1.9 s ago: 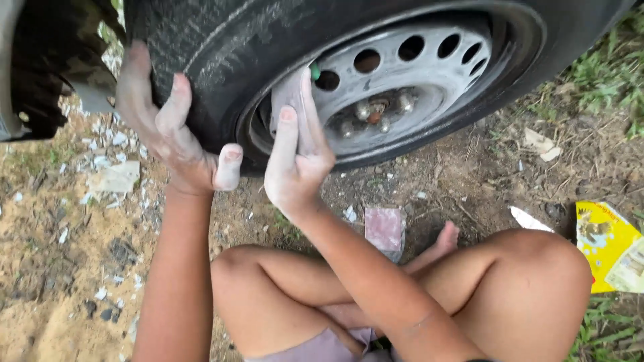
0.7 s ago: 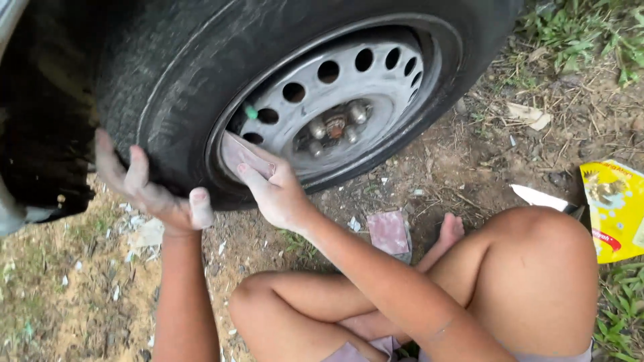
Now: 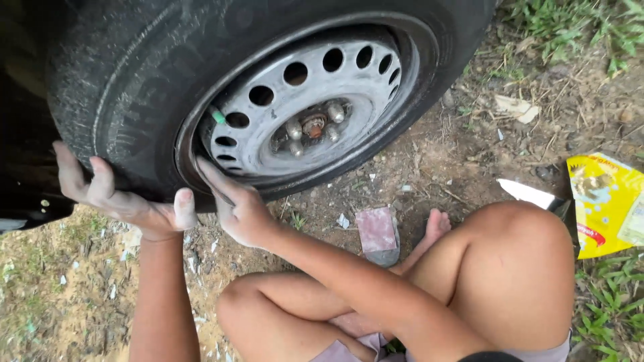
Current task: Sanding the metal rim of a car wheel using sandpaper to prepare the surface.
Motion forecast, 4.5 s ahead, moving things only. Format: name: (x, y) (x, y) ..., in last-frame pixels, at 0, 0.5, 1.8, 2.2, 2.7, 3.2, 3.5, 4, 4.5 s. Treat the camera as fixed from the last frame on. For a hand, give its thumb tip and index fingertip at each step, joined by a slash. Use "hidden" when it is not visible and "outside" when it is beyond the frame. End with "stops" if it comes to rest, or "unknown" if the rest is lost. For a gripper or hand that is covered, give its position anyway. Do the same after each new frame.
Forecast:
folded pinkish sandpaper: (217, 185) (219, 169) (212, 162) (225, 189) (222, 185) (234, 195) (249, 199) (253, 198) (244, 205)
left hand: (185, 192)/(94, 153) (193, 197)/(100, 155) (180, 206)/(90, 158) (183, 207)/(93, 158) (187, 211)/(97, 162) (180, 209)/(92, 161) (183, 208)/(98, 159) (185, 207)/(104, 157) (172, 222)/(104, 163)
right hand: (213, 191)/(200, 160) (211, 176)/(199, 148) (205, 166)/(193, 141) (230, 195)/(207, 174) (214, 193)/(200, 164) (237, 203)/(219, 177) (252, 214)/(230, 181) (264, 221)/(237, 186) (239, 211)/(232, 184)

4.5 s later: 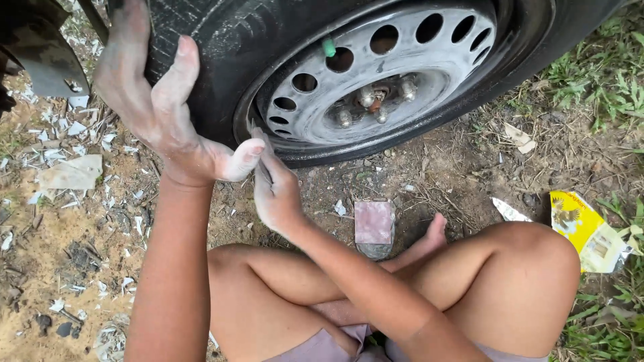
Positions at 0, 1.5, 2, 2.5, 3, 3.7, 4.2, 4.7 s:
folded pinkish sandpaper: (263, 161) (314, 167) (336, 194) (334, 181) (307, 208) (430, 38) (385, 54) (393, 53)
left hand: (256, 151)/(191, 40) (254, 141)/(195, 44) (331, 195)/(329, 187) (321, 182)/(327, 178) (310, 194)/(308, 165) (312, 198)/(336, 174) (326, 202)/(349, 179) (331, 201)/(355, 179)
right hand: (253, 166)/(255, 133) (312, 181)/(308, 158) (336, 201)/(331, 183) (338, 183)/(328, 167) (294, 227)/(283, 186) (418, 45)/outside (365, 65)/(377, 10) (352, 75)/(364, 32)

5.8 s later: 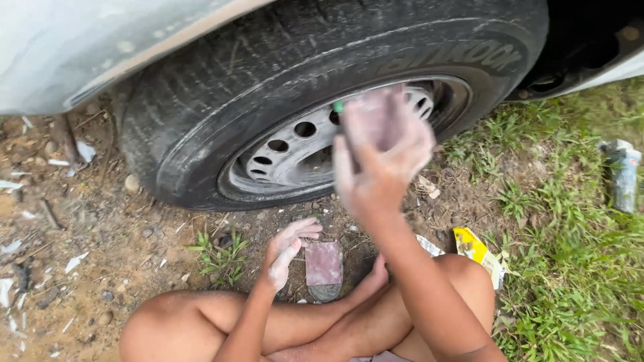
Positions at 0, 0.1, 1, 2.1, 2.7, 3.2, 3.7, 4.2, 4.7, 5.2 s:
folded pinkish sandpaper: (377, 119) (403, 114) (394, 127) (434, 122) (426, 119) (411, 111) (429, 109) (395, 113) (393, 118) (383, 118)
left hand: (300, 240)/(314, 219) (299, 240)/(312, 220) (300, 242)/(316, 224) (311, 239)/(323, 222) (313, 239)/(327, 222) (329, 229)/(331, 212) (332, 163)/(334, 137) (329, 148)/(322, 112) (330, 149)/(323, 116) (323, 147)/(319, 121)
right hand: (344, 135)/(347, 112) (378, 116)/(433, 91) (380, 127)/(400, 101) (432, 125)/(436, 107) (427, 127)/(429, 90) (412, 124)/(412, 89) (419, 117)/(423, 90) (384, 115)/(376, 99) (355, 124)/(353, 107) (363, 116)/(356, 109)

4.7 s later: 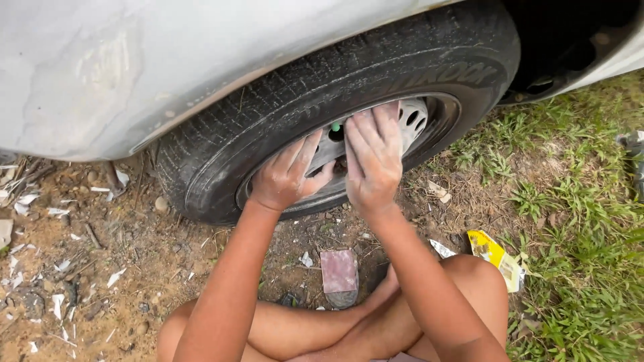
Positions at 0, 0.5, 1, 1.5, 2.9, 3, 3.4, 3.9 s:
folded pinkish sandpaper: (380, 131) (372, 131) (388, 131) (375, 130) (354, 136) (360, 130) (349, 140) (353, 136)
right hand: (348, 138)/(344, 124) (354, 131)/(348, 125) (381, 135)/(388, 95) (350, 171)/(364, 101) (318, 153)/(360, 99) (326, 155)/(366, 99) (326, 172)/(341, 114) (328, 168)/(344, 118)

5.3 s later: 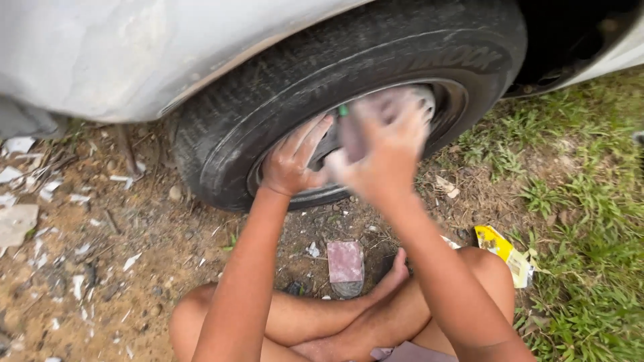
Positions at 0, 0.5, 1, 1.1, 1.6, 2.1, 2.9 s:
folded pinkish sandpaper: (362, 123) (363, 125) (396, 122) (396, 117) (424, 113) (430, 126) (432, 119)
right hand: (344, 154)/(354, 115) (345, 157)/(352, 116) (375, 148)/(392, 105) (372, 141)/(386, 104) (404, 125)/(425, 87) (414, 146)/(437, 96) (435, 114)/(426, 91)

